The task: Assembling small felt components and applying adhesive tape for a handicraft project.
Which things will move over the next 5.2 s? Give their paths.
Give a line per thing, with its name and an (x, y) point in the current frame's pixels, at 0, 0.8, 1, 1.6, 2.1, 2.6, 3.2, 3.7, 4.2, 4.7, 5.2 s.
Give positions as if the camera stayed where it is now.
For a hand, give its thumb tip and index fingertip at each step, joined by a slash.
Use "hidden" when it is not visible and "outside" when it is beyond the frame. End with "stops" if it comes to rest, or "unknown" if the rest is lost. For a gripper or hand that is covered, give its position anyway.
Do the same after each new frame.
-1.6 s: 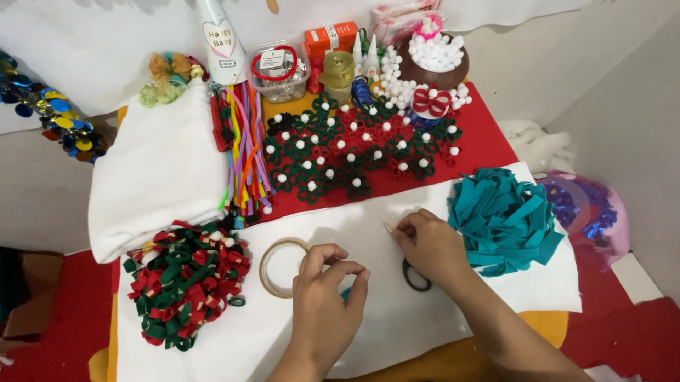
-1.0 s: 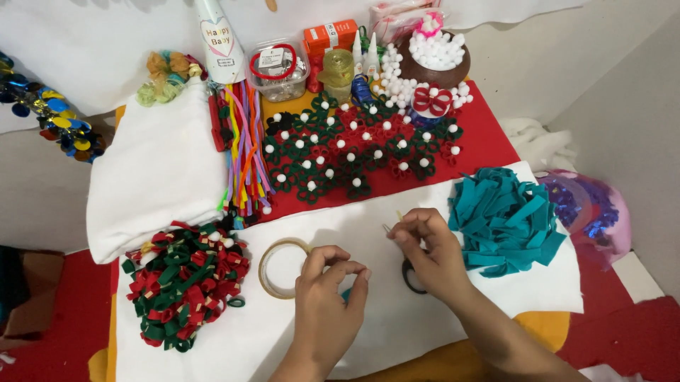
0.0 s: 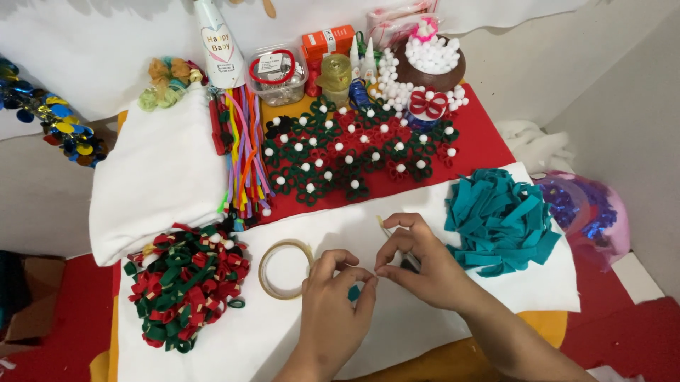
teal felt strip: (354, 293) (349, 295) (350, 295) (342, 302) (364, 308) (366, 316) (374, 330) (376, 324) (373, 313) (375, 314) (377, 319)
small piece of adhesive tape: (380, 221) (396, 188) (404, 190) (346, 251) (374, 239) (400, 254) (405, 264) (410, 280) (404, 314) (414, 304) (420, 272)
left hand: (372, 282)/(373, 281) (361, 311)/(343, 285) (359, 304)/(341, 282) (303, 306)/(334, 296) (358, 313)/(369, 312) (367, 309)/(363, 305) (373, 316)/(371, 312) (372, 313)/(372, 307) (371, 309)/(372, 306) stops
right hand: (379, 269)/(383, 228) (396, 239)/(400, 198) (400, 225)/(409, 198) (353, 295)/(352, 260) (371, 295)/(378, 251) (389, 294)/(402, 263) (386, 312)/(406, 271) (389, 314)/(415, 283) (387, 303)/(387, 299) (386, 303)/(411, 302) (394, 307)/(423, 275)

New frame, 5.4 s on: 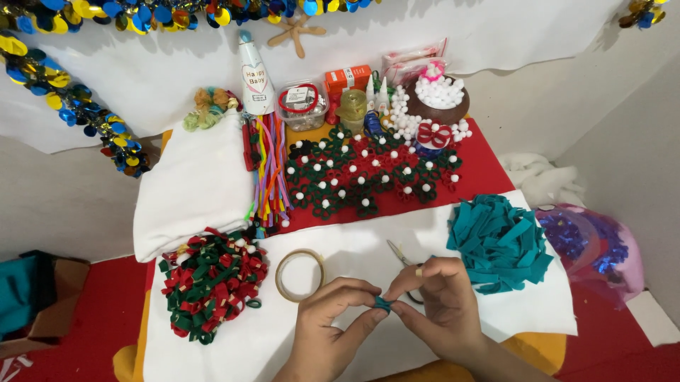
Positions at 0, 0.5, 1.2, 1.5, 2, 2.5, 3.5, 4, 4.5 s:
teal felt strip: (381, 303) (382, 302) (381, 301) (384, 303) (381, 299) (384, 301) (368, 282) stops
small piece of adhesive tape: (419, 272) (418, 271) (416, 265) (413, 265) (413, 265) (412, 268) (389, 257) (387, 257) (377, 273)
left hand: (383, 308)/(379, 304) (383, 304)/(374, 299) (389, 303)/(372, 279) (380, 297)/(376, 293) (386, 302)/(378, 288) (379, 300)/(378, 297) (368, 286)/(366, 284) (366, 287)/(364, 285) (362, 286)/(362, 283)
right hand: (395, 305)/(421, 277) (396, 312)/(420, 275) (395, 301)/(417, 271) (393, 299)/(415, 270) (393, 298)/(415, 270) (392, 300)/(413, 274) (376, 283)/(391, 262) (376, 285)/(389, 264) (386, 275)/(382, 276)

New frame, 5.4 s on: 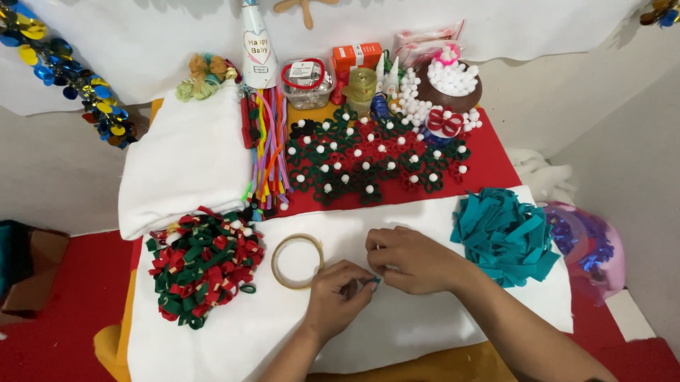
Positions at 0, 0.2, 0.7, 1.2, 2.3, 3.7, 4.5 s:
small piece of adhesive tape: (378, 247) (377, 247) (377, 252) (377, 256) (376, 261) (375, 277) (376, 279)
right hand: (390, 271)/(389, 277) (385, 267)/(386, 277) (386, 277)/(382, 278) (383, 270)/(379, 260) (377, 279)/(378, 264) (379, 278)/(379, 273) (378, 281)/(379, 272)

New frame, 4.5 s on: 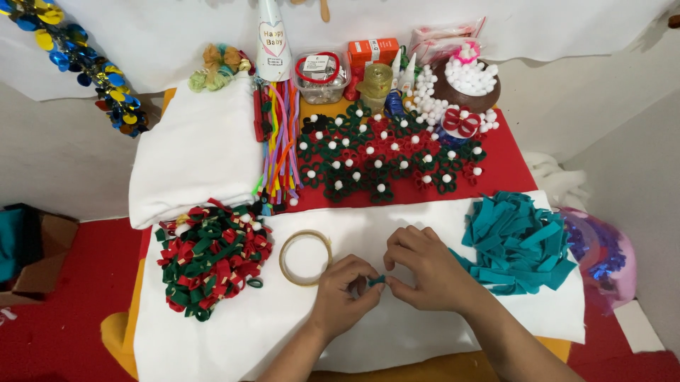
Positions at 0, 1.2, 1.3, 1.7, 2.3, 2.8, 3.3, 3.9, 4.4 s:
teal felt strip: (377, 280) (367, 268) (366, 267) (366, 268) (368, 271) (372, 271) (377, 273) (382, 278) (389, 282)
black-handled scissors: hidden (413, 275) (406, 288) (400, 289) (455, 256) (449, 256) stops
left hand: (380, 284)/(378, 282) (368, 271)/(363, 275) (367, 269)/(362, 275) (367, 270)/(362, 274) (369, 272)/(363, 275) (373, 274)/(366, 277) (378, 279)/(373, 279) (382, 285)/(382, 279) (387, 285)/(385, 283)
right hand: (388, 280)/(390, 271) (399, 307)/(423, 278) (394, 320)/(409, 286) (384, 314)/(413, 297) (449, 276)/(467, 267) (412, 284)/(404, 281) (388, 278)/(384, 271) (389, 280)/(383, 276) (396, 282)/(390, 278)

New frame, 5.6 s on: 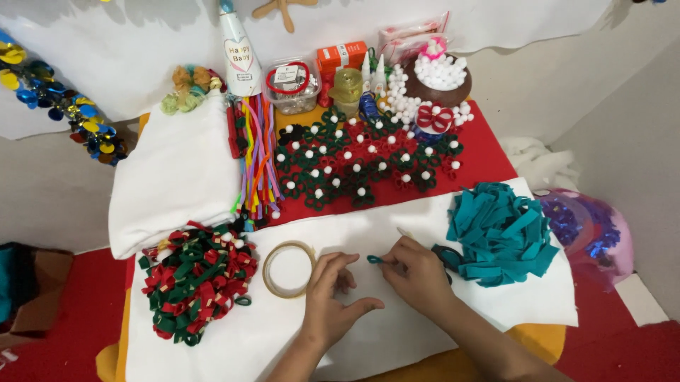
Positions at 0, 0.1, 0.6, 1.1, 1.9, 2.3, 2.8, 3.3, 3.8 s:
black-handled scissors: (436, 254) (436, 254) (430, 256) (412, 235) (430, 256) stops
left hand: (384, 304)/(358, 257) (384, 302)/(359, 260) (360, 284)/(362, 284) (363, 286)/(364, 297) (367, 289)/(370, 282) (370, 291)/(368, 282) (360, 290)/(361, 283) (361, 290)/(363, 291) (363, 292)/(368, 293)
right hand: (384, 265)/(385, 263) (380, 263)/(382, 255) (438, 265)/(451, 266) (407, 236)/(410, 223) (434, 251)/(429, 246) (384, 284)/(373, 283) (380, 301)/(363, 282) (374, 295)/(365, 278) (372, 296)/(370, 288)

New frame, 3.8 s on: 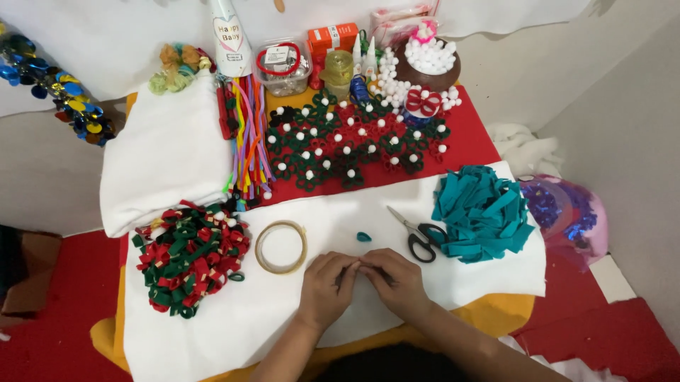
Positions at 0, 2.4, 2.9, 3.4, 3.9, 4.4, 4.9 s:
right hand: (363, 266)/(361, 259) (519, 317)/(513, 313) (576, 240)/(607, 281) (589, 235)/(605, 235) (425, 264)/(419, 261) (385, 253)/(382, 257) (406, 247)/(419, 253)

